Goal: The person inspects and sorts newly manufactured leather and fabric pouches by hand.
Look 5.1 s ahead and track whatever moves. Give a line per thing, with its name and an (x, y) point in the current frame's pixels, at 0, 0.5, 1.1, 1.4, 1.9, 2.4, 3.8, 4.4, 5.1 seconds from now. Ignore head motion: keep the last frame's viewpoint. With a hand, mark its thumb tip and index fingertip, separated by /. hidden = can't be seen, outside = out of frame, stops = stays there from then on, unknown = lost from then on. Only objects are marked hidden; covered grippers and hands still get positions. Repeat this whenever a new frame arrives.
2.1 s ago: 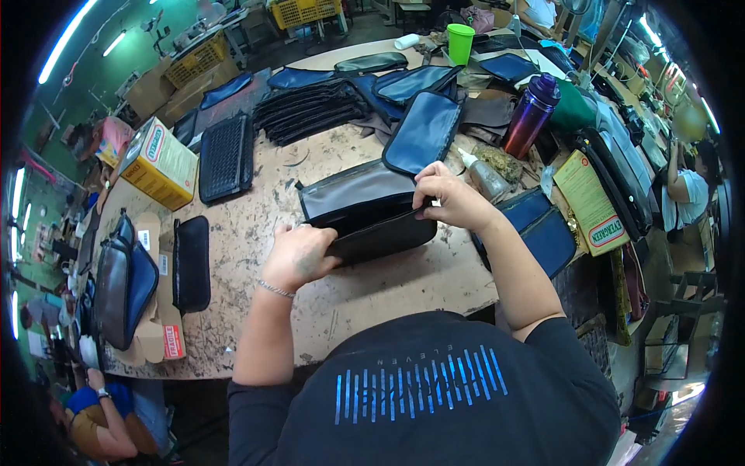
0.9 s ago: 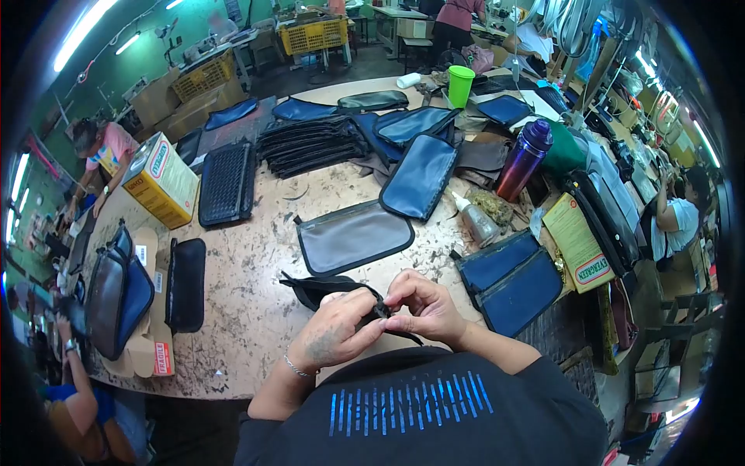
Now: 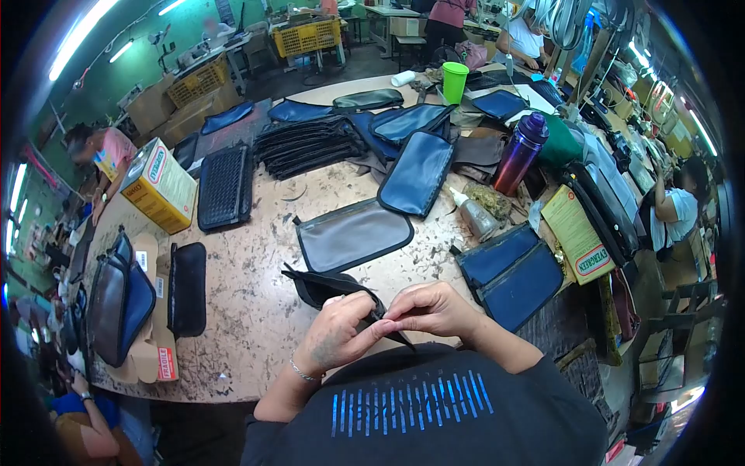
navy blue pouch with black trim and lining: (340, 292) (338, 296) (354, 291) (359, 291) (374, 288) (384, 293) (386, 299) (381, 305) (378, 311)
left hand: (395, 328)/(368, 323) (396, 320)/(372, 311) (386, 297)/(366, 297) (379, 298)/(371, 295) (394, 296)/(391, 286) (398, 302)/(391, 291) (381, 294)/(378, 287) (371, 302)/(368, 297) (365, 295)/(375, 298)
right hand: (395, 328)/(389, 320) (396, 322)/(381, 297) (390, 298)/(380, 265) (390, 295)/(384, 261) (393, 298)/(392, 276) (400, 282)/(395, 256) (402, 294)/(400, 278) (398, 297)/(393, 280) (395, 303)/(387, 295)

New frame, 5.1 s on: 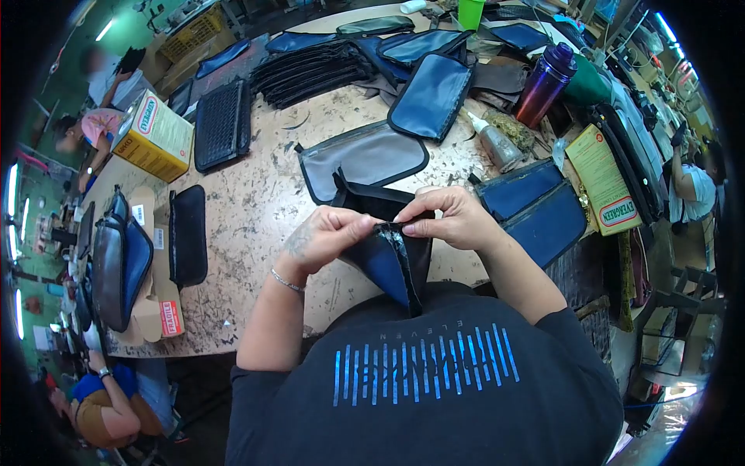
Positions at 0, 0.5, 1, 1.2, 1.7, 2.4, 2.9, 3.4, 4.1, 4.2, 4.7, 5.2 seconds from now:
navy blue pouch with black trim and lining: (389, 242) (390, 243) (394, 241) (396, 240) (395, 240) (398, 237) (396, 234) (395, 218) (383, 221) (384, 219) (391, 217) (374, 211)
left hand: (373, 223)/(385, 228) (388, 230)/(391, 233) (391, 241)/(392, 241) (394, 246)/(393, 248) (390, 236)/(391, 241) (394, 253)/(392, 252) (404, 262)/(400, 260) (416, 264)/(409, 257) (408, 281)/(402, 275) (405, 278)/(401, 274) (410, 279)/(404, 271) (410, 256)/(402, 247)
right hand: (408, 233)/(399, 223) (409, 239)/(401, 229) (412, 243)/(406, 232) (415, 250)/(412, 234) (422, 246)/(419, 232) (425, 251)/(423, 244) (423, 263)/(415, 238) (421, 264)/(414, 246) (414, 282)/(422, 268) (417, 279)/(424, 268) (423, 278)/(429, 268) (416, 250)/(416, 244)

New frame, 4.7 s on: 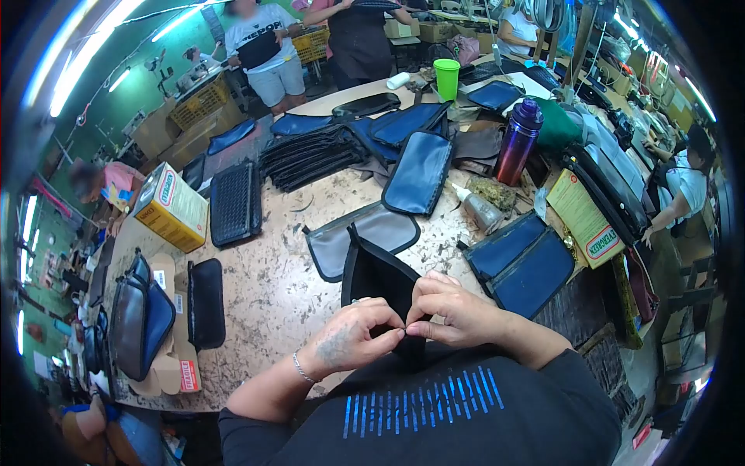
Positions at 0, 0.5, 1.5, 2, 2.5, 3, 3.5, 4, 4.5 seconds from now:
navy blue pouch with black trim and lining: (383, 289) (372, 284) (368, 296) (369, 295) (369, 296) (369, 295) (372, 293) (374, 293) (386, 303)
left hand: (402, 337)/(397, 331) (403, 319)/(397, 312) (322, 397)/(337, 405) (318, 398)/(342, 404) (329, 396)/(347, 402) (326, 395)/(346, 395) (336, 380)/(353, 375) (346, 380)/(358, 379) (375, 316)/(376, 263)
right hand: (412, 335)/(417, 327) (409, 314)/(409, 309) (413, 326)/(413, 322) (415, 329)/(415, 323) (415, 332)/(415, 326) (412, 333)/(413, 327) (413, 331)/(414, 326) (414, 331)/(415, 326) (407, 297)/(406, 297)

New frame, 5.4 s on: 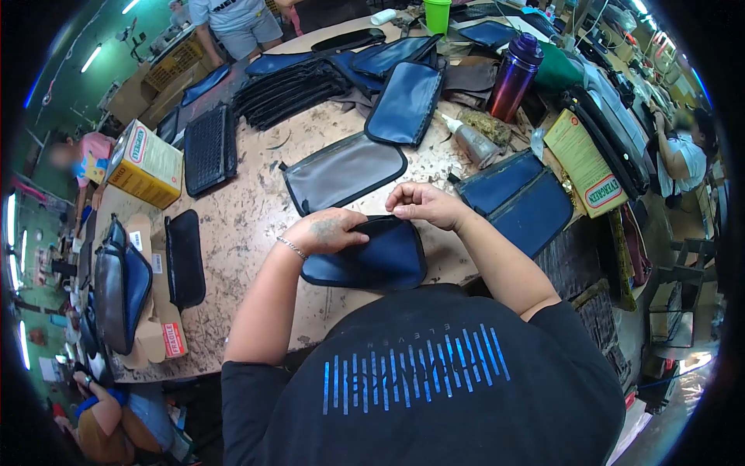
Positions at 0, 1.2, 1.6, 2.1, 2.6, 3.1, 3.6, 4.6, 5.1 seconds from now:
left hand: (368, 240)/(361, 235) (397, 209)/(390, 215) (392, 214)/(388, 216) (389, 213)/(386, 214) (391, 208)/(389, 210) (395, 215)/(388, 213) (395, 215)/(389, 215) (360, 205)/(355, 208) (370, 205)/(368, 207)
right hand: (396, 209)/(390, 210) (400, 198)/(399, 198) (408, 199)/(405, 198) (412, 211)/(404, 199) (405, 211)/(402, 201) (402, 211)/(401, 201) (403, 212)/(403, 202) (391, 193)/(385, 191) (379, 198)/(378, 197)

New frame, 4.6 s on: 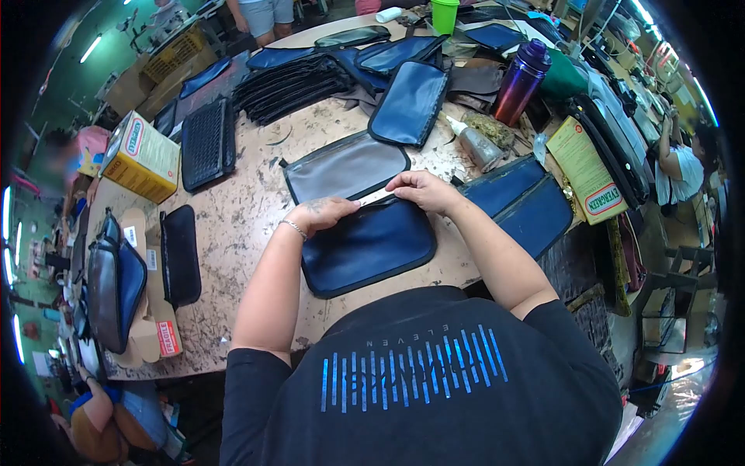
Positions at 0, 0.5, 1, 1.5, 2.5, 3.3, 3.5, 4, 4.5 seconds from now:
left hand: (363, 205)/(357, 208) (372, 205)/(371, 207) (370, 209)/(370, 206) (369, 216)/(370, 209) (369, 219)/(370, 213) (380, 211)/(375, 212) (380, 210)/(371, 215) (380, 209)/(376, 214) (359, 215)/(356, 222)
right hand: (394, 194)/(389, 191) (383, 199)/(381, 198) stops

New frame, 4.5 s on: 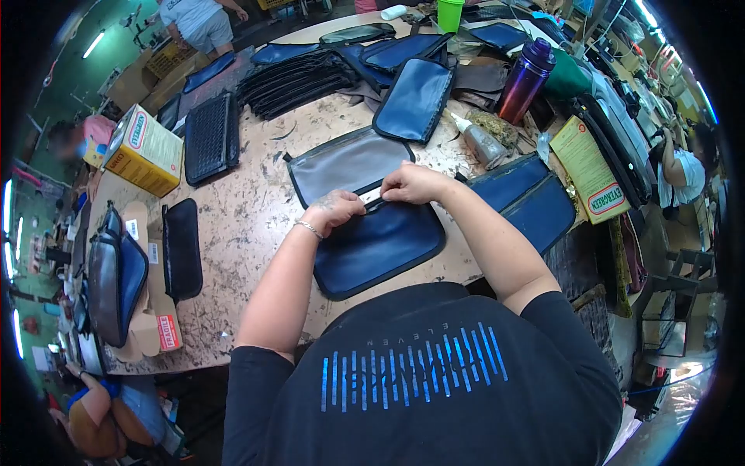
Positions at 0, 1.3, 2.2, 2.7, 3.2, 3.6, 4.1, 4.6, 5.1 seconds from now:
left hand: (362, 210)/(360, 217) (368, 213)/(366, 215) (359, 218)/(360, 209) (350, 220)/(352, 222) (353, 228)/(352, 225) (354, 232)/(354, 227) (352, 235)/(353, 226) stops
right hand: (389, 199)/(386, 195) (376, 208)/(374, 206) (375, 213)/(376, 208) (375, 212)/(376, 209) (366, 220)/(363, 215) (365, 220)/(364, 217) (361, 217)/(365, 214) (360, 218)/(365, 216) (360, 227)/(363, 218)

